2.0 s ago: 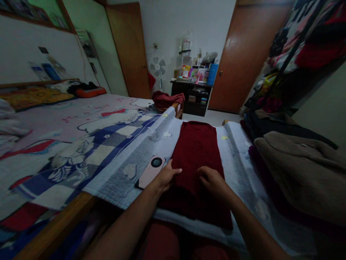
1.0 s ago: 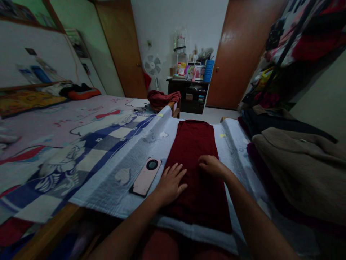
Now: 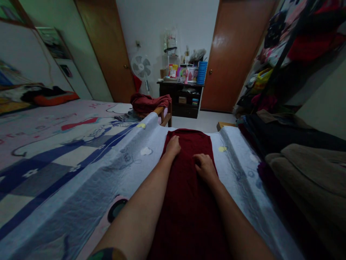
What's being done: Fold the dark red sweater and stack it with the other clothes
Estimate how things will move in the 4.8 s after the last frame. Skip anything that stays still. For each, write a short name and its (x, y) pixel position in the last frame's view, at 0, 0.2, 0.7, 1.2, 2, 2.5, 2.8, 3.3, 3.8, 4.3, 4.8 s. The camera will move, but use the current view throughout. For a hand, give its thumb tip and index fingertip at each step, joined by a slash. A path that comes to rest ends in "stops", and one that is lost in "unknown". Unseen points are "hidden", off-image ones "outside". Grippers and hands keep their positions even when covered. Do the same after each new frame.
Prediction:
right hand: (196, 164)/(192, 158) (195, 163)/(191, 160) (195, 163)/(190, 158) (193, 162)/(188, 155) (192, 161)/(189, 152) (191, 163)/(190, 162) (189, 164)/(186, 156) (190, 163)/(188, 163) (188, 163)/(184, 161) (191, 164)/(186, 158) (197, 162)/(192, 161)

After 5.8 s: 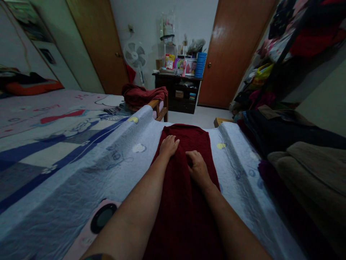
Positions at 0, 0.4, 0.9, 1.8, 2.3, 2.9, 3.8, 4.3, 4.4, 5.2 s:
left hand: (178, 140)/(176, 137) (178, 140)/(176, 137) (179, 142)/(176, 138) (178, 147)/(179, 148) (177, 153)/(180, 148) (179, 153)/(182, 149) (183, 152)/(181, 148) (176, 152)/(180, 147) (178, 151)/(181, 148) (189, 156)/(180, 148)
right hand: (187, 162)/(183, 158) (188, 161)/(186, 165) (184, 162)/(179, 156) (189, 161)/(182, 157) (186, 162)/(182, 156) (188, 161)/(184, 162) (190, 159)/(189, 159) (191, 157)/(191, 156) (191, 157)/(191, 155) (191, 166)/(191, 162)

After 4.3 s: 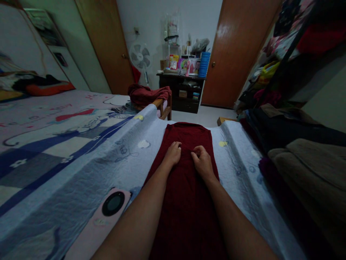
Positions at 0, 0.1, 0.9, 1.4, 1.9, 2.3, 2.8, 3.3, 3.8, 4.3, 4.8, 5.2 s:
left hand: (179, 148)/(183, 144) (180, 148)/(183, 144) (191, 152)/(182, 144) (181, 143)/(182, 143) (187, 154)/(183, 145) (183, 149)/(179, 142) (183, 141)/(177, 134) (179, 143)/(177, 135) (183, 170)/(179, 156) (183, 180)/(175, 162) (186, 182)/(177, 163) (187, 184)/(179, 163)
right hand: (193, 153)/(193, 151) (192, 152)/(193, 151) (193, 161)/(193, 157) (193, 163)/(195, 158) (187, 157)/(187, 145) (180, 165)/(186, 152) (180, 165)/(186, 153) (182, 163)/(186, 152) (187, 163)/(185, 153) (175, 157)/(177, 148) (178, 153)/(180, 146) (186, 148)/(194, 143)

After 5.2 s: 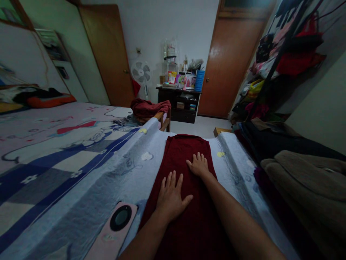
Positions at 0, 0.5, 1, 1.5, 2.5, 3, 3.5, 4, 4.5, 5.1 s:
dark red sweater: (187, 190) (186, 186) (186, 185) (187, 184) (186, 204) (188, 211) (186, 213) (187, 216) (188, 218) (187, 221)
left hand: (191, 195)/(182, 175) (190, 196)/(182, 175) (185, 191)/(178, 175) (185, 192)/(178, 175) (186, 193)/(179, 175) (188, 238)/(189, 211) (188, 247)/(189, 219) outside/(190, 253) outside/(189, 251) outside
right hand: (187, 160)/(194, 154) (192, 150)/(200, 146) (168, 154)/(171, 146) (166, 150)/(170, 143) (185, 177)/(183, 166) (189, 198)/(186, 184) (195, 232)/(191, 212) outside/(188, 240) outside/(188, 251) outside/(187, 258)

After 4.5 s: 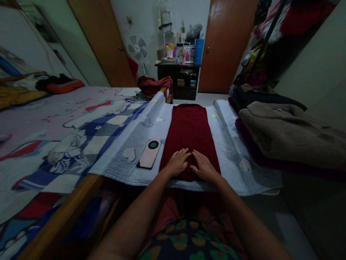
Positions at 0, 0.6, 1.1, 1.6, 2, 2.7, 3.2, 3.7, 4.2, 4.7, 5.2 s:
left hand: (186, 163)/(191, 153) (189, 165)/(191, 163) (190, 166)/(191, 162) (190, 168)/(191, 163) (190, 166)/(191, 161) (189, 166)/(191, 161) (189, 166)/(193, 159) (189, 166)/(192, 159) (190, 165)/(194, 161) (198, 170)/(201, 166) (204, 172)/(209, 164)
right hand: (191, 166)/(191, 153) (192, 165)/(190, 155) (193, 159)/(192, 151) (194, 155)/(192, 152) (193, 163)/(192, 151) (191, 167)/(192, 151) (195, 162)/(192, 151) (197, 167)/(192, 159) (202, 166)/(195, 165) (205, 167)/(201, 158) (210, 158)/(204, 152)

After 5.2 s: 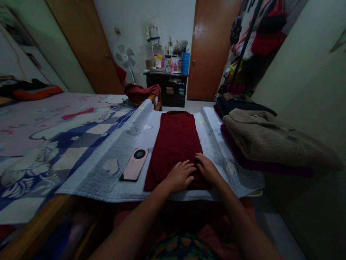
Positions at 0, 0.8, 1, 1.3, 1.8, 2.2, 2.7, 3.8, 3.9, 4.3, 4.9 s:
left hand: (193, 179)/(197, 171) (195, 186)/(197, 174) (195, 187)/(197, 173) (195, 190)/(197, 174) (192, 194)/(194, 175) (193, 193)/(193, 177) (177, 175)/(179, 173) (177, 176)/(179, 175) (177, 176)/(178, 175) (177, 177)/(178, 175) (173, 178)/(176, 177)
right hand: (198, 164)/(193, 158) (195, 162)/(195, 152) (197, 170)/(197, 157) (198, 174)/(198, 160) (199, 173)/(197, 162) (200, 172)/(197, 162) (182, 164)/(179, 164) (180, 169)/(178, 164) (180, 170)/(178, 164) (185, 166)/(178, 164) (184, 170)/(177, 164)

